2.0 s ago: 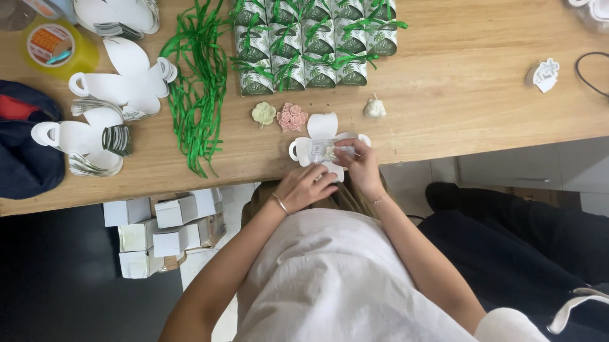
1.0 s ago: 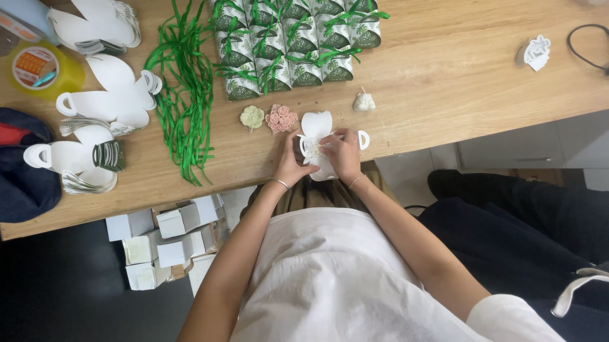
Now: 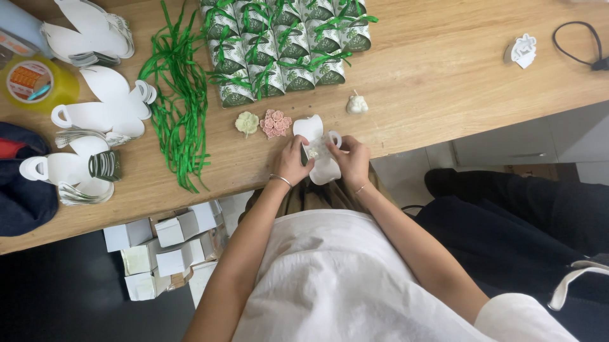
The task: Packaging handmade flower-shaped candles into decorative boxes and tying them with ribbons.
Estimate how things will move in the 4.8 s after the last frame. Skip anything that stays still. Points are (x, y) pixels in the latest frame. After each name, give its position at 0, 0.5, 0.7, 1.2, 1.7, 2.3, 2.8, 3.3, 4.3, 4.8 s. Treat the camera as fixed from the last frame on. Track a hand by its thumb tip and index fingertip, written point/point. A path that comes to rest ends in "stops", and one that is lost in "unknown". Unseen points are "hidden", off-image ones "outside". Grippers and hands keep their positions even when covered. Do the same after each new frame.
green and white folding gift box: (317, 154) (315, 145) (313, 149) (304, 148) (311, 147) (312, 147) (314, 147) (318, 142) (308, 145) (310, 144)
left hand: (314, 160)/(304, 144) (324, 163)/(315, 133) (326, 170)/(308, 127) (296, 157)/(290, 137) (313, 159)/(310, 132) (314, 159)/(310, 134) (315, 155)/(309, 145) (313, 148)/(306, 140) (311, 154)/(303, 135) (304, 143)/(302, 141)
right hand: (329, 144)/(337, 143) (316, 151)/(319, 145) (319, 149)/(323, 144) (311, 149)/(310, 144) (317, 148)/(316, 142) (319, 149)/(318, 141) (322, 149)/(321, 142) (337, 144)/(346, 123) (312, 149)/(309, 145) (322, 151)/(313, 143)

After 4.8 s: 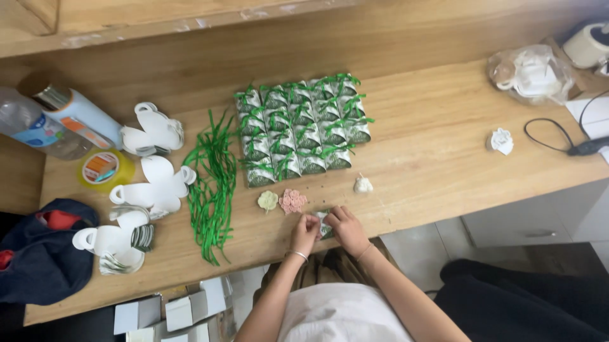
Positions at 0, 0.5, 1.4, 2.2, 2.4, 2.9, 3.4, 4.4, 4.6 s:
green and white folding gift box: (324, 225) (324, 215) (317, 208) (323, 220) (323, 220) (323, 220) (331, 221) (328, 227) (321, 230)
green ribbon: hidden hidden hidden (315, 222) (333, 225) (360, 230) (341, 248) (331, 225) (334, 231)
left hand: (319, 223)/(317, 222) (245, 224)/(243, 219) (191, 218)/(187, 217) (304, 240)/(300, 241) (309, 254)/(305, 254) (310, 262)/(307, 260) (327, 222)/(325, 210) (316, 223)/(310, 220) (288, 213)/(289, 220)
right hand: (335, 227)/(326, 220) (330, 221)/(323, 211) (315, 214)/(308, 204) (331, 197)/(321, 197) (363, 190)/(354, 189) (411, 190)/(404, 185) (349, 220)/(348, 217) (339, 226)/(340, 225) (363, 232)/(358, 227)

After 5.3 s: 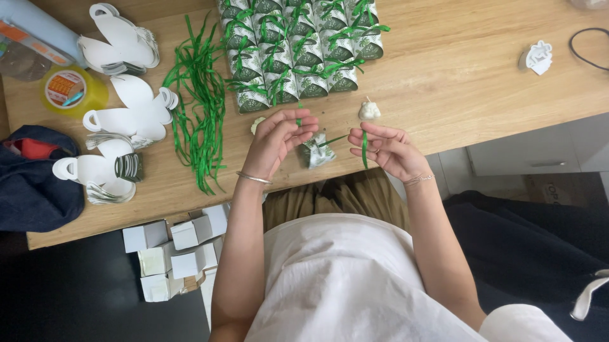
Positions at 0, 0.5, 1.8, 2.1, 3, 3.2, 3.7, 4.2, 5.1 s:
green ribbon: (328, 143) (328, 142) (324, 131) (325, 119) (327, 140) (327, 141) (327, 141) (326, 141) (331, 142)
left hand: (293, 121)/(306, 116) (303, 118)/(293, 86) (336, 111)/(336, 103) (338, 126)/(332, 98) (329, 129)/(323, 127) (329, 130)/(321, 129) (322, 129)/(315, 124) (271, 140)/(262, 140) (257, 145)/(248, 150)
right hand: (379, 139)/(364, 127) (352, 122)/(349, 122) (331, 129)/(325, 129) (340, 118)/(333, 122) (333, 130)/(332, 124) (336, 136)/(334, 135) (332, 140)/(331, 133) (388, 133)/(387, 134) (407, 129)/(412, 132)

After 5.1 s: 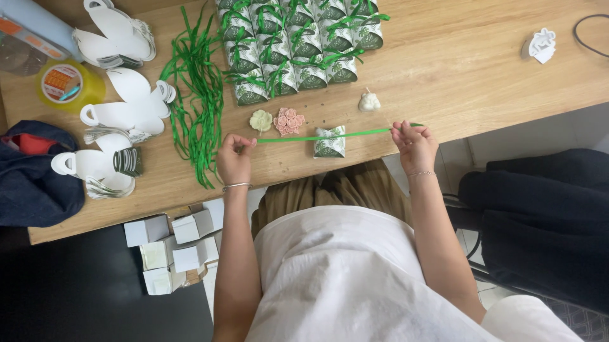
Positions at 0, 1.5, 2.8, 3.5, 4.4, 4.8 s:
green ribbon: (330, 137) (344, 145) (346, 145) (349, 150) (345, 158) (348, 150)
left hand: (255, 141)/(247, 146) (336, 135)/(345, 128) (347, 140)/(340, 132) (346, 145)/(345, 140) (344, 155)/(344, 149) (345, 153)/(341, 149)
right hand: (407, 123)/(412, 126) (361, 130)/(354, 133) (353, 141)/(348, 133) (354, 137)/(351, 137) (349, 144)/(347, 143) (350, 143)/(347, 142)

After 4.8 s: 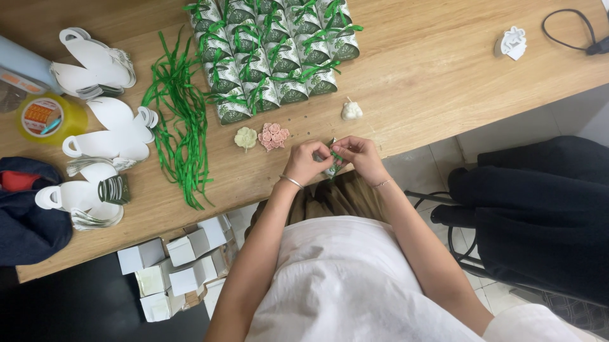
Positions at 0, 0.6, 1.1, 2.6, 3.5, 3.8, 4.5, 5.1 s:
green and white folding gift box: (332, 163) (331, 165) (335, 160) (339, 151) (351, 68) (348, 69) (366, 54) (366, 54)
green ribbon: (335, 156) (337, 159) (335, 148) (346, 147) (352, 68) (351, 66) (369, 48) (369, 48)
left hand: (332, 159)/(327, 155) (332, 155)/(330, 150) (343, 156)/(334, 152) (313, 168)/(306, 161) (273, 182)/(276, 189) (272, 184)/(275, 190) (286, 144)/(283, 129) unknown
right hand: (337, 148)/(334, 147) (342, 151)/(336, 153) (343, 142)/(339, 144) (366, 140)/(369, 124) (363, 64)/(354, 61) (355, 74)/(350, 62) outside unknown

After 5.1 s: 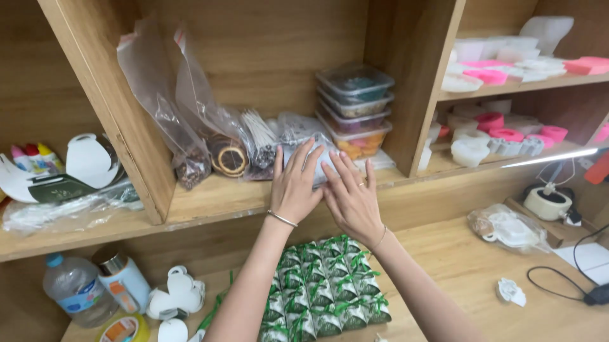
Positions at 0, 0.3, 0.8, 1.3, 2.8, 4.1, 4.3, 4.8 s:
small clear bag with printed card: (322, 163) (327, 164) (329, 165) (373, 191) outside outside outside outside
left hand: (327, 183)/(321, 146) (323, 185)/(316, 150) (331, 188)/(311, 148) (309, 217)/(273, 183) outside outside outside outside
right hand: (325, 190)/(324, 162) (324, 198)/(323, 181) (330, 195)/(326, 180) (381, 218)/(386, 202) outside/(340, 337) outside outside outside

